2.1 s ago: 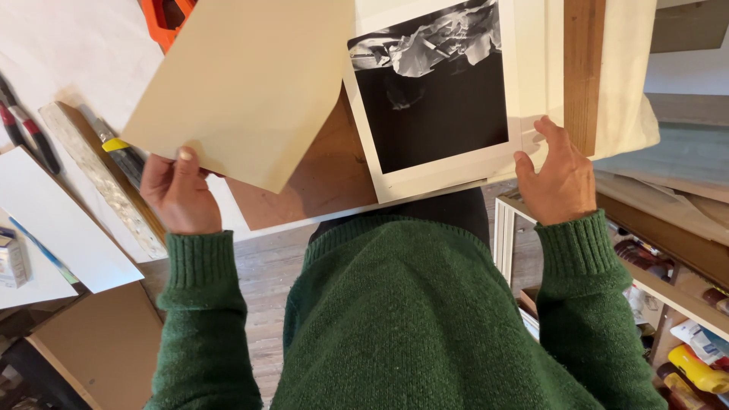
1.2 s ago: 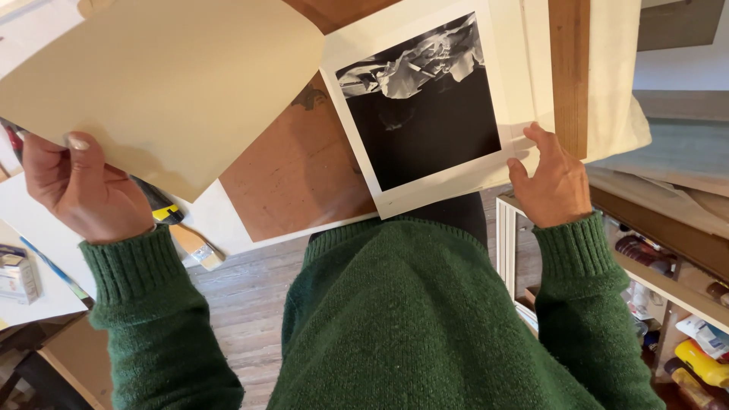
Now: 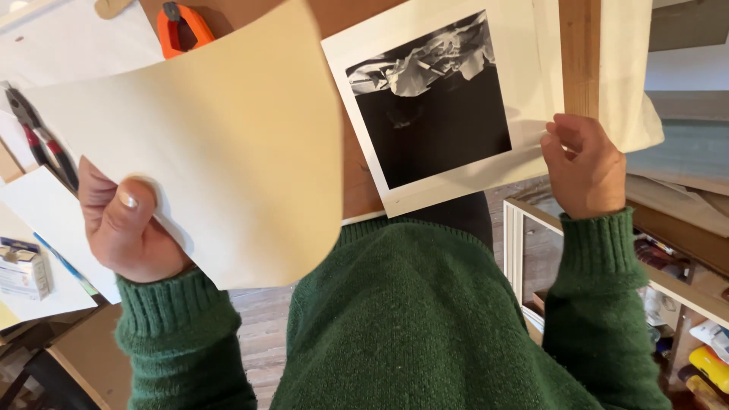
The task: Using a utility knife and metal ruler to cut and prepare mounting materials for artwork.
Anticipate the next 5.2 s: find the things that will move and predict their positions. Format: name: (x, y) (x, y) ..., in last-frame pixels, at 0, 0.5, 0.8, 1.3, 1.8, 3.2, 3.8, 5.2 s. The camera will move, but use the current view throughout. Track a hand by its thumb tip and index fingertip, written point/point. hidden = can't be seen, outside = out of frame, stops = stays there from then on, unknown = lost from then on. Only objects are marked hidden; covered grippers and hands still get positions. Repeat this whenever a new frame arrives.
cream paper sheet: (216, 154) (303, 182) (323, 144) (345, 158) (394, 129) (449, 101) (455, 107) (458, 115)
left hand: (134, 195)/(145, 173) (236, 165)/(267, 115) (256, 110)/(276, 100) (248, 88)/(271, 69) (369, 41)/(367, 29) outside outside (424, 17)/(461, 28)
right hand: (549, 135)/(560, 119) (498, 123)/(454, 116) (467, 128)/(423, 127) (450, 151)/(415, 147) (472, 200)/(458, 195) (442, 215)/(435, 211) (445, 213)/(442, 212) (471, 221)/(469, 218)

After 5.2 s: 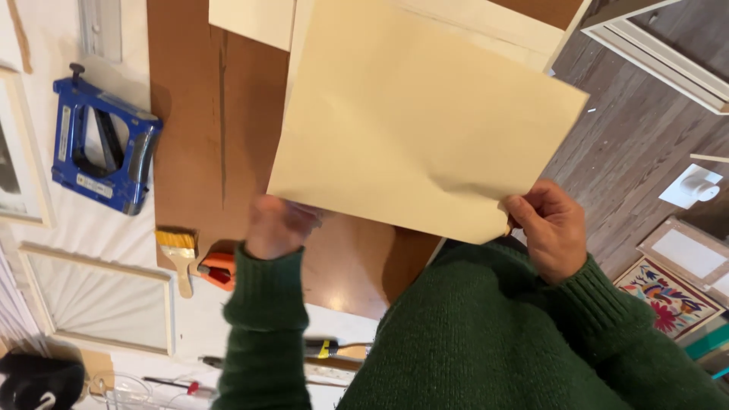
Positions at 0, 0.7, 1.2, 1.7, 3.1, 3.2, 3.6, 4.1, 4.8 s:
cream paper sheet: (421, 120) (445, 114) (496, 114) (576, 90) (440, 107) (400, 105) (348, 111) (344, 114) (379, 136)
left hand: (265, 202)/(308, 151) (312, 180)/(324, 182) (373, 161)/(378, 152) (454, 132)/(455, 139) (295, 231)/(319, 135) (322, 218)/(348, 145) (376, 148)/(375, 125) (369, 149)/(367, 130) (395, 169)/(399, 149)
right hand: (513, 199)/(509, 195) (535, 183)/(532, 178) (598, 177)/(596, 170) (686, 156)/(682, 148) (591, 126)/(590, 118) (562, 122)/(562, 112) (483, 151)/(475, 133) (487, 150)/(468, 154) (498, 137)/(480, 126)

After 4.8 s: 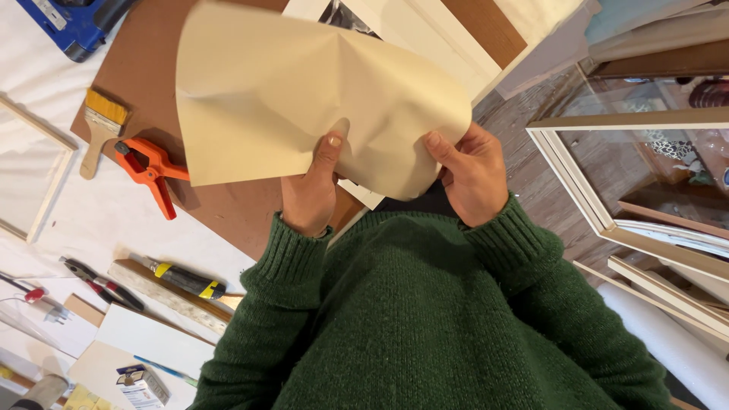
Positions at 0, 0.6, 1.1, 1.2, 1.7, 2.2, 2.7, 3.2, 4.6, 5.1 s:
cream paper sheet: (325, 100) (323, 147) (357, 113) (357, 114) (362, 110) (371, 100) stops
left hand: (332, 139)/(341, 124) (317, 170)/(316, 148) (271, 141)/(275, 129) (273, 128)/(276, 118) (258, 106)/(252, 107) (255, 99)/(245, 102) (261, 99)/(248, 99) stops
right hand: (434, 134)/(421, 122) (473, 99)/(463, 96) (488, 129)/(490, 112) (482, 144)/(483, 138) (480, 128)/(481, 131) (492, 116)/(494, 122) stops

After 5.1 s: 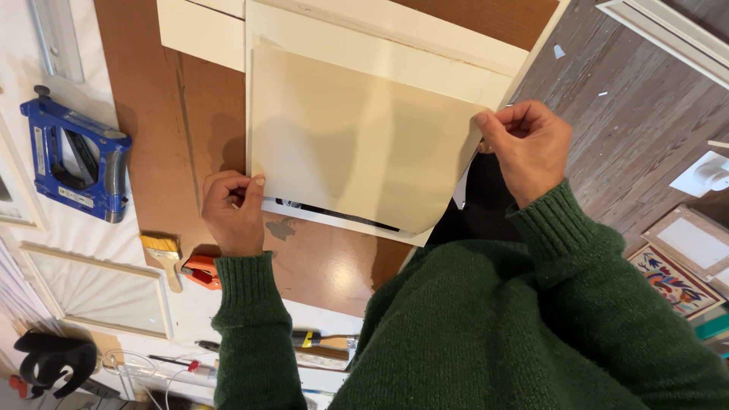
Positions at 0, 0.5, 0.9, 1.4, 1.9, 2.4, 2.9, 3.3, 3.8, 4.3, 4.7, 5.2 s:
cream paper sheet: (360, 137) (360, 136) (360, 136) (359, 136) (359, 141) (355, 140) (362, 142) (364, 144) (366, 165) stops
left hand: (260, 179)/(251, 184) (260, 178)/(250, 183) (261, 178)/(252, 184) (261, 181)/(252, 186) (389, 187)/(392, 159) (403, 161)/(374, 101) (309, 116)/(263, 78) (308, 106)/(266, 74) (317, 233)/(300, 221) (354, 248)/(353, 238) (332, 245)/(336, 230) (338, 243)/(341, 234)
right hand: (482, 116)/(492, 121) (483, 115)/(492, 122) (483, 115)/(494, 121) (482, 116)/(503, 125) (477, 120)/(497, 129) (477, 118)/(498, 127) (479, 118)/(501, 128) (478, 120)/(504, 127) (479, 107)/(488, 97) (459, 107)/(455, 94) (467, 121)/(446, 109) (466, 112)/(443, 103)

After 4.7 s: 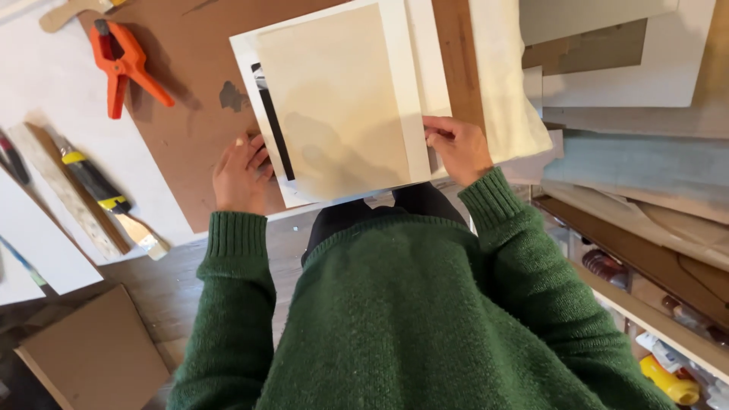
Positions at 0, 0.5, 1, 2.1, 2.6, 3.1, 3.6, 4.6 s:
orange spring clamp: (123, 66) (123, 66) (123, 66) (123, 66) (123, 66) (123, 66) (123, 66) (178, 79)
left hand: (237, 140)/(246, 134) (245, 143)/(250, 141) (245, 144)/(250, 139) (255, 154)/(223, 129) (253, 188)/(223, 127) (254, 192)/(220, 132) (221, 141)/(199, 105) (196, 99)/(129, 41)
right hand: (432, 139)/(423, 122) (435, 133)/(424, 118) (430, 133)/(426, 116) (450, 113)/(444, 106) unknown

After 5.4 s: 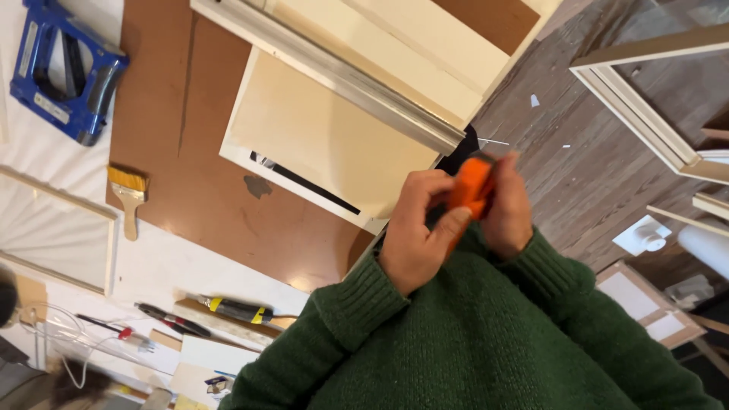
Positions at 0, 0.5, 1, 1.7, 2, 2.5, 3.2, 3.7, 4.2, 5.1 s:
orange spring clamp: (469, 196) (465, 204) (458, 192) (459, 186) (461, 183) (467, 177) (480, 176) (487, 178) stops
long metal ruler: (327, 73) (319, 56) (311, 63) (305, 52) (302, 52) (300, 50) (307, 49) (311, 44) stops
left hand: (461, 207)/(447, 181) (273, 36)/(249, 16) outside outside outside outside outside outside outside outside
right hand: (507, 159)/(465, 173) (455, 148)/(461, 145) (452, 140)/(456, 138) (454, 132)/(457, 135) (457, 129)/(458, 135) (457, 125)/(467, 134) (469, 128)/(480, 125) (475, 127)/(474, 130) stops

